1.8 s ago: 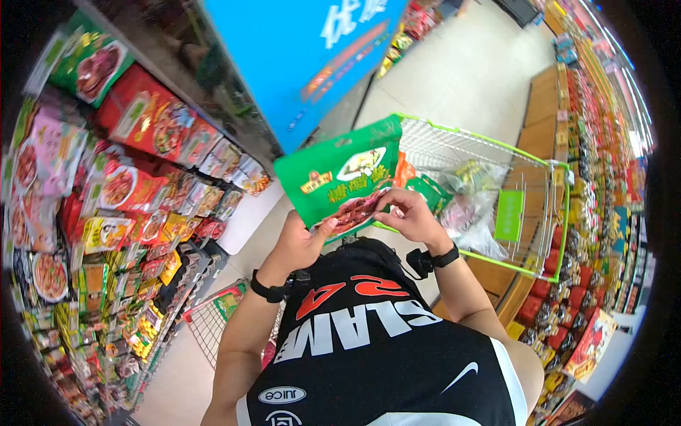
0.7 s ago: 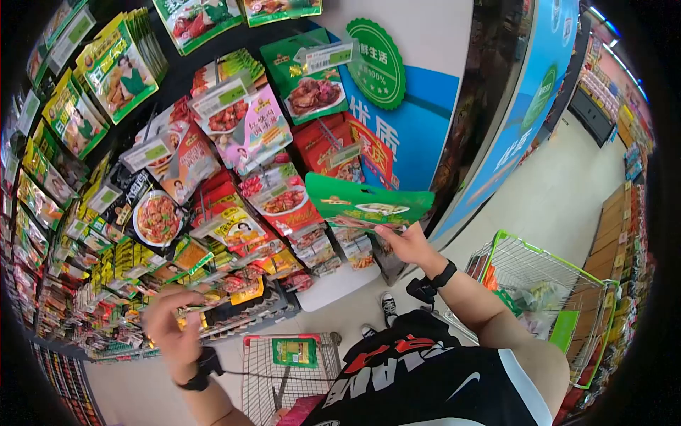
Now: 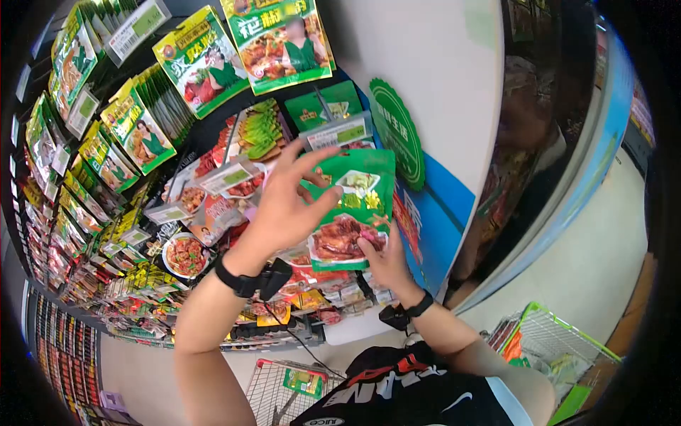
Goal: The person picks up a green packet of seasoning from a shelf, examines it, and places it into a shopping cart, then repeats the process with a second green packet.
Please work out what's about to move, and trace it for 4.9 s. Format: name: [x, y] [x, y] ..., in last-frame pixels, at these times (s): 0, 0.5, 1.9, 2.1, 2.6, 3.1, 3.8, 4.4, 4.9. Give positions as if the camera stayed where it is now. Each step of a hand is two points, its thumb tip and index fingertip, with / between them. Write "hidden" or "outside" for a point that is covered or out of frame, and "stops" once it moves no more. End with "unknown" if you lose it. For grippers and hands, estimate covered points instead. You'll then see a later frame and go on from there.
green seasoning packet: [351, 208] [347, 193] [349, 136] [343, 136] [339, 131] [331, 130] hidden hidden hidden
green seasoning packet: [515, 376] [515, 376] [515, 376] [515, 376] [515, 376] [515, 376] [515, 376] [497, 379] [498, 378]
clear plastic price tag holder: [337, 132] [341, 110] [335, 135] [346, 134] [338, 135] stops
left hand: [330, 191]/[333, 159] [332, 171]/[309, 107] [356, 182]/[365, 146] [360, 174]/[368, 141] [355, 159]/[359, 121] [366, 189]/[363, 155] [477, 422]/[490, 409] [476, 419]/[480, 406] [477, 412]/[482, 400]
right hand: [361, 239]/[372, 215] [354, 220]/[364, 195] [365, 185]/[378, 167] [360, 194]/[375, 172] [340, 236]/[347, 218] [333, 307]/[338, 302] [516, 375]/[513, 372] [502, 379]/[496, 384] [505, 381]/[503, 385]

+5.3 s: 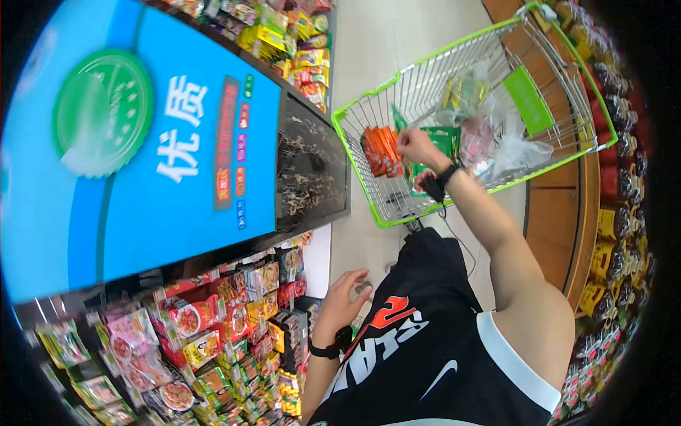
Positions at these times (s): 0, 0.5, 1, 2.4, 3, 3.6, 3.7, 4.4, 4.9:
green seasoning packet: [410, 154] [344, 319] [313, 363] [187, 318] [139, 308] [137, 298] [138, 296] [123, 298] [120, 296]
left hand: [368, 289]/[365, 272] [350, 316]/[309, 291] [315, 353]/[281, 349] [203, 328]/[199, 326] [150, 321]/[147, 318] [114, 323]/[97, 325] [112, 326]/[93, 323] [103, 340]/[83, 336] [101, 340]/[84, 334]
right hand: [399, 148]/[402, 147] [338, 303]/[322, 291] [312, 338]/[303, 334] [196, 317]/[196, 314] [181, 327]/[165, 302] [161, 297]/[155, 282] [161, 295]/[155, 279] [143, 294]/[135, 278] [139, 293]/[130, 277]

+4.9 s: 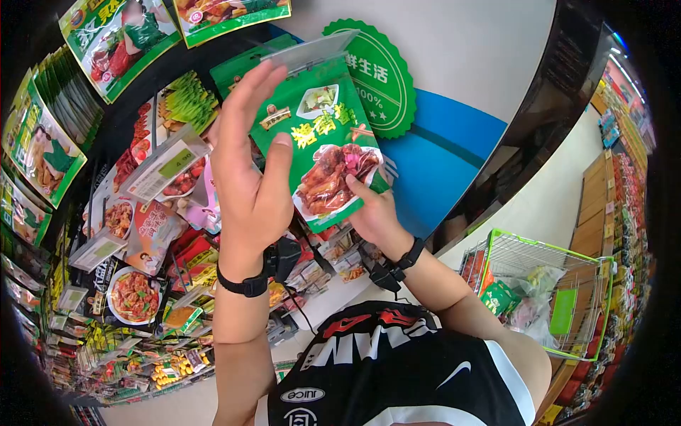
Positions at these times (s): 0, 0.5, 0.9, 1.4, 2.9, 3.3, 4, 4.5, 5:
green seasoning packet: [322, 144] [290, 117] [279, 108] [291, 114] hidden hidden hidden hidden [273, 101]
green seasoning packet: [497, 298] [497, 298] [497, 298] [497, 298] [498, 301] [499, 301] [491, 300] [527, 286] [505, 316]
clear plastic price tag holder: [311, 52] [309, 80] stops
left hand: [288, 131]/[269, 68] [358, 203]/[349, 152] [363, 249]/[364, 215] [379, 274]/[378, 265] [541, 329]/[543, 319] [534, 322]/[535, 311] [512, 333]/[513, 323] [500, 337]/[504, 327] [469, 348]/[474, 319]
right hand: [348, 177]/[351, 151] [311, 152]/[309, 134] [293, 140]/[297, 112] [309, 169]/[334, 138] [492, 298]/[491, 305] [492, 299]/[487, 307] [485, 300]/[482, 307] [511, 290]/[510, 290] [476, 342]/[476, 341]

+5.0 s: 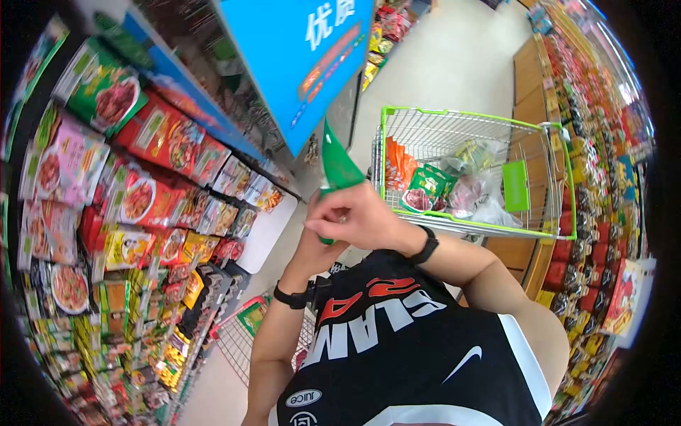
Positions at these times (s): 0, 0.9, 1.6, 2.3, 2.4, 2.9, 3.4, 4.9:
green seasoning packet: [338, 181] [214, 280] [186, 262] [162, 118] [155, 107] [119, 106] [119, 97] [126, 90]
clear plastic price tag holder: [75, 72] [75, 72] [75, 72] [75, 72] [75, 72] [75, 72] [73, 57] [125, 37]
left hand: [350, 239]/[339, 201] [257, 304]/[246, 281] [230, 286]/[216, 263] [201, 206]/[162, 152] [183, 205]/[164, 154] [72, 124]/[60, 109] [53, 116]/[44, 93] [126, 201]/[110, 167]
right hand: [315, 225]/[318, 224] [270, 276]/[266, 271] [238, 244]/[227, 230] [194, 181]/[179, 156] [195, 164]/[180, 150] [158, 140]/[155, 119] [151, 130]/[152, 109] [145, 122]/[149, 110]

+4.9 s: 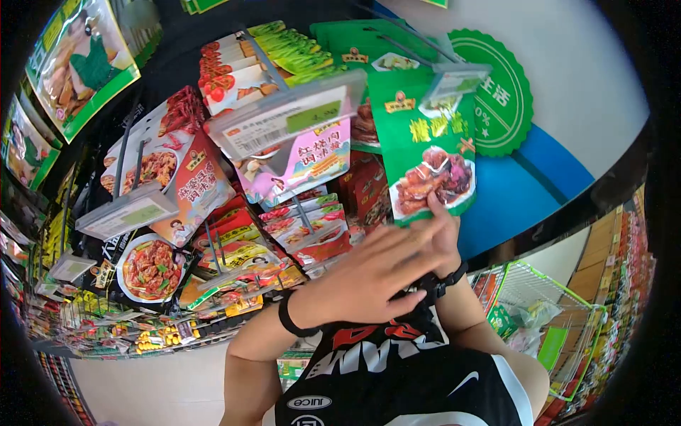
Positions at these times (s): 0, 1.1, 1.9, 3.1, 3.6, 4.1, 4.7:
green seasoning packet: [428, 138] [454, 143] [454, 147] [384, 87] [426, 117] [445, 108] [430, 105]
clear plastic price tag holder: [459, 82] [504, 89] [499, 82] [459, 81] stops
left hand: [416, 291]/[446, 255] [494, 200]/[501, 150] [504, 208]/[513, 157] [480, 253]/[491, 210] [500, 285]/[516, 259] [457, 172]/[453, 127] [415, 104]/[409, 61]
right hand: [429, 193]/[424, 176] [437, 191]/[435, 176] [436, 187]/[432, 174] [400, 117]/[386, 108] [424, 177]/[417, 165] [440, 199]/[430, 174] [483, 292]/[465, 287]

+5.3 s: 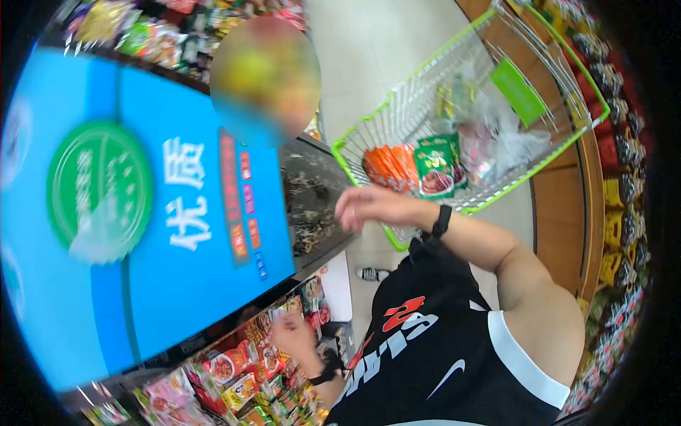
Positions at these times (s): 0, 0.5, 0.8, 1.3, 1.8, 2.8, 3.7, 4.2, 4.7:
green seasoning packet: [434, 170] [434, 166] [433, 169] [431, 169] [431, 171] [325, 348] [312, 383] [313, 391] [314, 408]
left hand: [289, 317]/[289, 314] [377, 296]/[370, 288] [392, 301]/[385, 294] [396, 312]/[388, 305] [380, 313]/[371, 305] [341, 352]/[335, 345] [333, 390]/[311, 391] [334, 396]/[330, 391] [318, 403]/[315, 398]
right hand: [349, 215]/[338, 214] [433, 171]/[438, 175] [432, 176]/[445, 174] [439, 174]/[444, 167] [435, 165]/[437, 154] [340, 329]/[330, 323] [328, 370]/[328, 364] [327, 381]/[319, 369] [324, 398]/[318, 391]

